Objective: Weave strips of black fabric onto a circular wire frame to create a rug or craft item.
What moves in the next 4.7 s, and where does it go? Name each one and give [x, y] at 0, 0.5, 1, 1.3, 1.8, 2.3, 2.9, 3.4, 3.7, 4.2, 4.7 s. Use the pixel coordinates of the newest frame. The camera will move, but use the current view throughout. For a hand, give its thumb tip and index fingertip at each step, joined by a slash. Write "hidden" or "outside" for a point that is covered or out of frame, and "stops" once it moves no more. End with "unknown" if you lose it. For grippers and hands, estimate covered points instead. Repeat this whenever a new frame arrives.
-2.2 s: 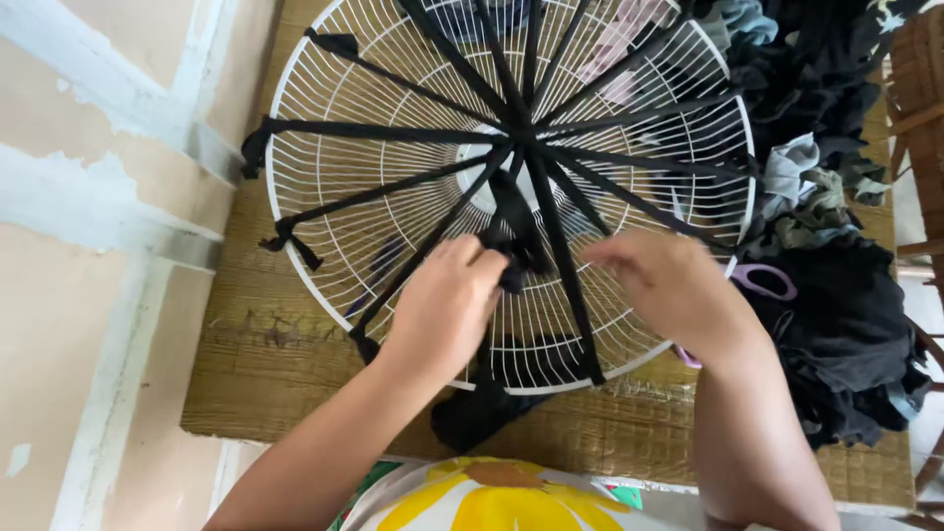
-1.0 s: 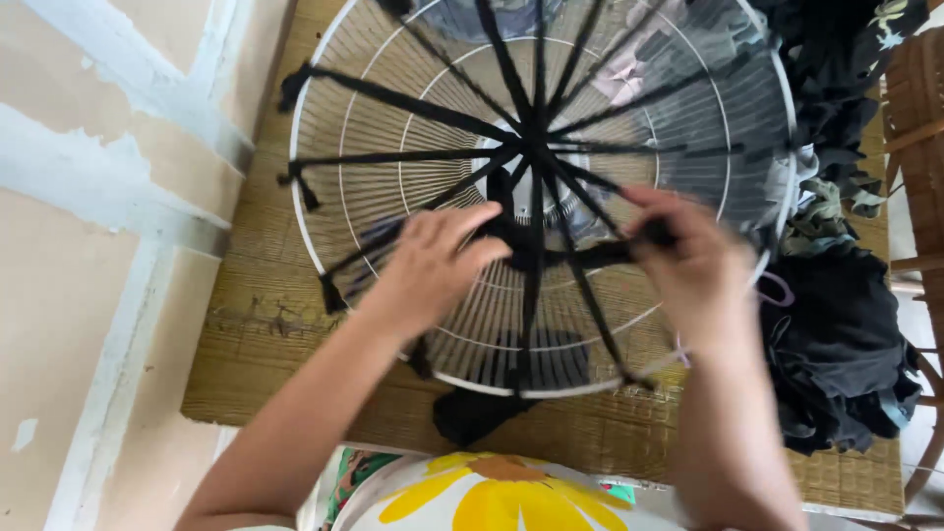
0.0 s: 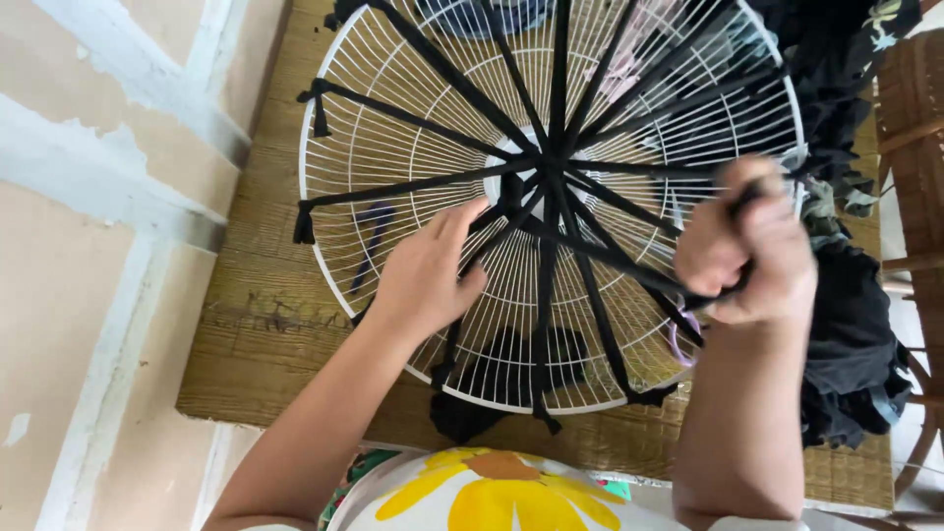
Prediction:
white circular wire frame with black fabric spokes: [547, 165] [557, 165] [552, 167] [554, 168] [549, 170] [550, 168] [549, 162] [506, 127] [504, 129] [505, 124] [499, 122]
long black fabric weaving strip: [701, 292] [736, 202] [587, 253] [601, 252] [561, 307] [557, 298] [536, 273] [674, 190] [554, 230] [793, 219] [569, 213]
left hand: [479, 268]/[479, 204] [468, 240]/[481, 207] [530, 261]/[514, 217] [522, 287]/[549, 260] [548, 316]/[522, 277] [546, 355]/[550, 286] [510, 322]/[540, 322] [471, 237]/[477, 219] [476, 263]/[467, 179] [445, 258]/[473, 190] [507, 213]/[485, 154]
right hand: [741, 249]/[710, 198] [806, 145]/[792, 169] [581, 278]/[586, 243] [620, 233]/[608, 212] [601, 296]/[597, 287] [559, 316]/[558, 260] [546, 343]/[547, 259] [678, 181]/[699, 155] [528, 252]/[555, 216] [866, 156]/[809, 180] [575, 226]/[574, 214]

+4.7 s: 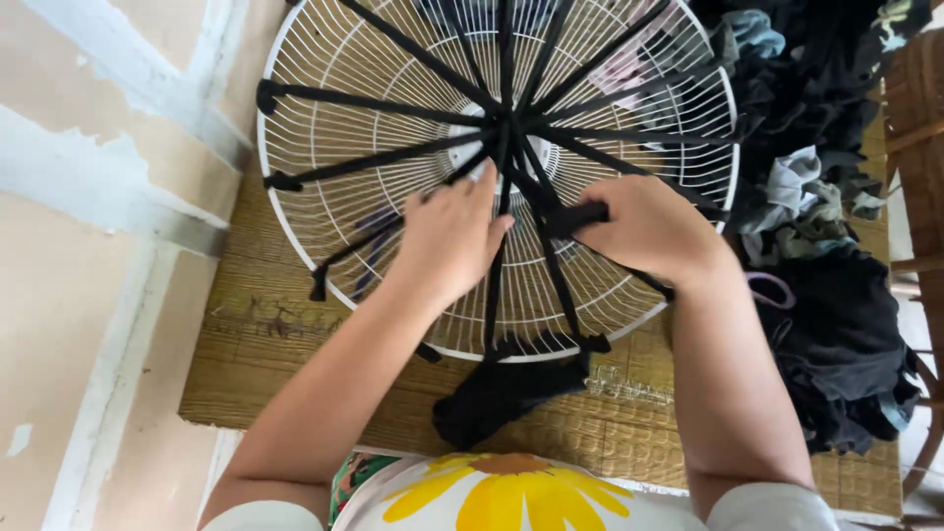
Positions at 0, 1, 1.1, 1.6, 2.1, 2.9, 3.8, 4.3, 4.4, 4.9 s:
white circular wire frame with black fabric spokes: [501, 128] [509, 151] [500, 157] [495, 158] [501, 157] [502, 161] [510, 162] [498, 157] [504, 157] [495, 154]
long black fabric weaving strip: [572, 220] [520, 243] [485, 247] [508, 287] [510, 277] [502, 297] [455, 324] [784, 226] [689, 258] [600, 218]
left hand: [510, 220]/[488, 160] [480, 278]/[464, 231] [450, 269]/[463, 230] [494, 307]/[490, 266] [474, 268]/[470, 269] [473, 276]/[480, 264] [473, 247]/[478, 231] [446, 280]/[448, 238] [425, 255]/[449, 223] [373, 230]/[408, 167]
right hand: [579, 233]/[577, 221] [544, 253]/[528, 226] [504, 271]/[492, 239] [567, 287]/[538, 273] [547, 281]/[547, 268] [550, 299]/[538, 282] [475, 340]/[479, 310] [823, 185]/[781, 160] [681, 213]/[671, 183] [641, 203]/[638, 182]

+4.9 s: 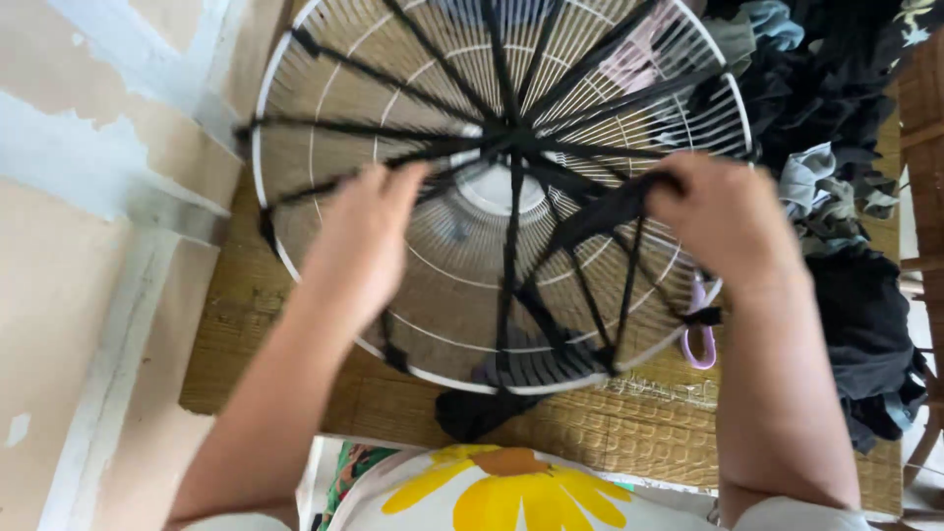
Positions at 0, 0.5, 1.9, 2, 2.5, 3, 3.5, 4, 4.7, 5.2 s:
white circular wire frame with black fabric spokes: [507, 143] [489, 135] [491, 134] [491, 134] [492, 131] [499, 129] [494, 118] stops
long black fabric weaving strip: [612, 211] [582, 239] [483, 270] [490, 265] [499, 292] [587, 210] [599, 215] [510, 268] [498, 277] [569, 239]
left hand: [381, 221]/[418, 156] [484, 251]/[470, 202] [453, 286]/[457, 236] [451, 280]/[454, 229] [472, 263]/[482, 247] [449, 259]/[454, 253] [479, 228]/[469, 221] [475, 278]/[491, 221] [499, 312]/[490, 251] [469, 282]/[479, 238]
right hand: [656, 196]/[653, 174] [620, 250]/[604, 231] [517, 285]/[503, 244] [503, 282]/[525, 193] [565, 271]/[539, 254] [624, 200]/[606, 182] [630, 178]/[620, 153] [513, 322]/[507, 289] [556, 266]/[543, 239] [550, 258]/[548, 220]

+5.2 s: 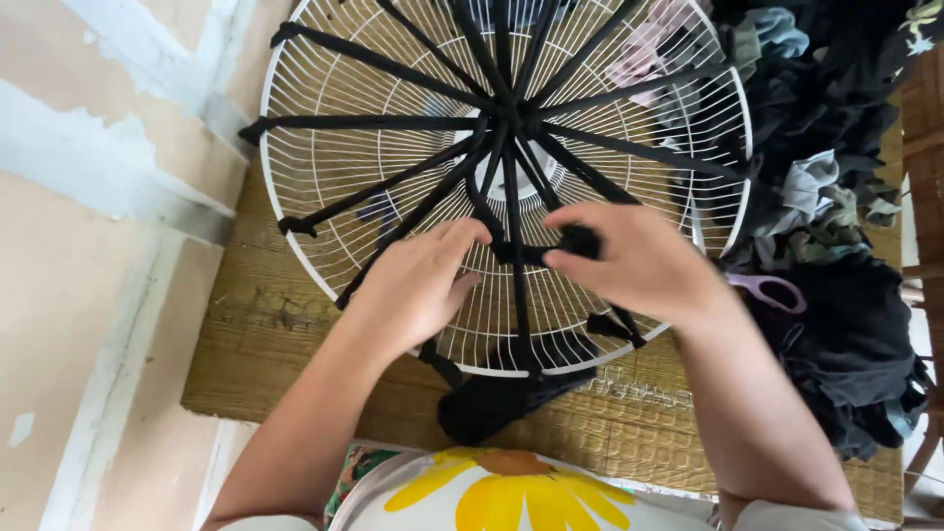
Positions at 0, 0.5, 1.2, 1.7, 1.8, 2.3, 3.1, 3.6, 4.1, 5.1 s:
white circular wire frame with black fabric spokes: [507, 121] [511, 122] [541, 117] [557, 126] [557, 129] [557, 125] [565, 121] stops
long black fabric weaving strip: [572, 243] [636, 195] [633, 173] [603, 212] [540, 235] [563, 284] [652, 246] [686, 160] [634, 205] [599, 242]
left hand: [472, 285]/[484, 241] [468, 271]/[495, 245] [427, 223]/[440, 208] [533, 245]/[529, 200] [546, 270]/[527, 209] [541, 294]/[547, 255] [474, 227]/[477, 214] [438, 200]/[467, 166] [576, 266]/[572, 222] [490, 199]/[492, 168]
right hand: [553, 262]/[552, 224] [627, 194]/[622, 178] [659, 137]/[673, 142] [652, 174]/[617, 187] [565, 237]/[561, 216] [623, 252]/[613, 228] [631, 238]/[623, 180] [715, 180]/[698, 146] [635, 200]/[640, 159] [616, 260]/[596, 205]

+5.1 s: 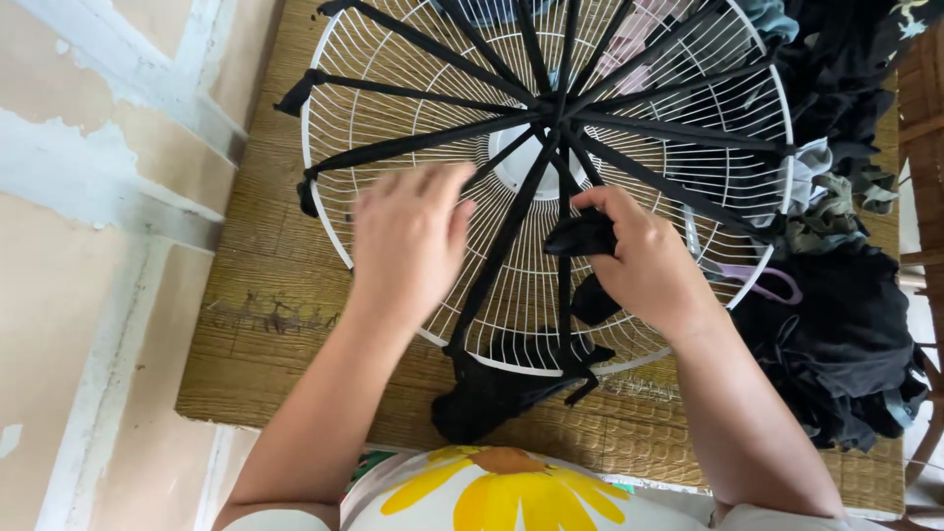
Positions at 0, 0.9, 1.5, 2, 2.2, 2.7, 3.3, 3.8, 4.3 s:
white circular wire frame with black fabric spokes: [549, 121] [542, 125] [543, 124] [520, 155] [522, 155] [533, 157] stops
long black fabric weaving strip: [586, 239] [599, 233] [581, 246] [584, 257] [591, 255] [585, 266] [583, 274] [582, 298] [564, 317]
left hand: [474, 198]/[474, 168] [546, 314]/[557, 278] [460, 285]/[474, 224] [523, 329]/[523, 268] [528, 326]/[533, 268] [502, 297]/[504, 266] [501, 294]/[508, 265] [500, 296]/[513, 262] [523, 306]/[570, 272]
right hand: [603, 257]/[581, 201] [617, 250]/[605, 186] [568, 253]/[575, 210] [603, 278]/[580, 225] [595, 277]/[578, 222] [591, 285]/[578, 231] [586, 289]/[561, 238] [563, 326]/[544, 298] [562, 367]/[526, 320]

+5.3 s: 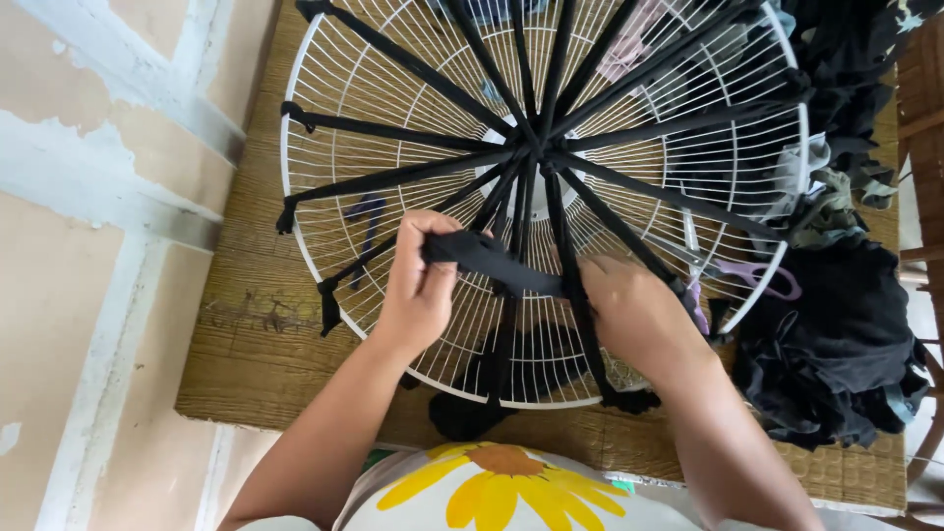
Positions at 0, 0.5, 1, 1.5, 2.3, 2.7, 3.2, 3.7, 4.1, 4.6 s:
white circular wire frame with black fabric spokes: [540, 153] [530, 147] [520, 144] [513, 141] [511, 131] [509, 125] [503, 126] [495, 124] [486, 120] [496, 124]
long black fabric weaving strip: [487, 261] [542, 283] [577, 312] [543, 292] [503, 278] [491, 300] [500, 294] [520, 296] [584, 236] [539, 258]
left hand: [457, 248]/[456, 235] [495, 287]/[493, 265] [531, 336]/[551, 325] [498, 316]/[529, 271] [517, 311]/[505, 263] [488, 332]/[497, 309] [524, 311]/[499, 289] [520, 305]/[500, 270] [520, 312]/[507, 267] [477, 269]/[484, 233]
right hand: [599, 295]/[584, 276] [620, 268]/[622, 227] [608, 320]/[582, 278] [548, 312]/[539, 273] [522, 296]/[519, 275] [585, 278]/[577, 247] [540, 294]/[552, 221] [512, 324]/[513, 240] [607, 231]/[617, 205] [562, 253]/[552, 228]

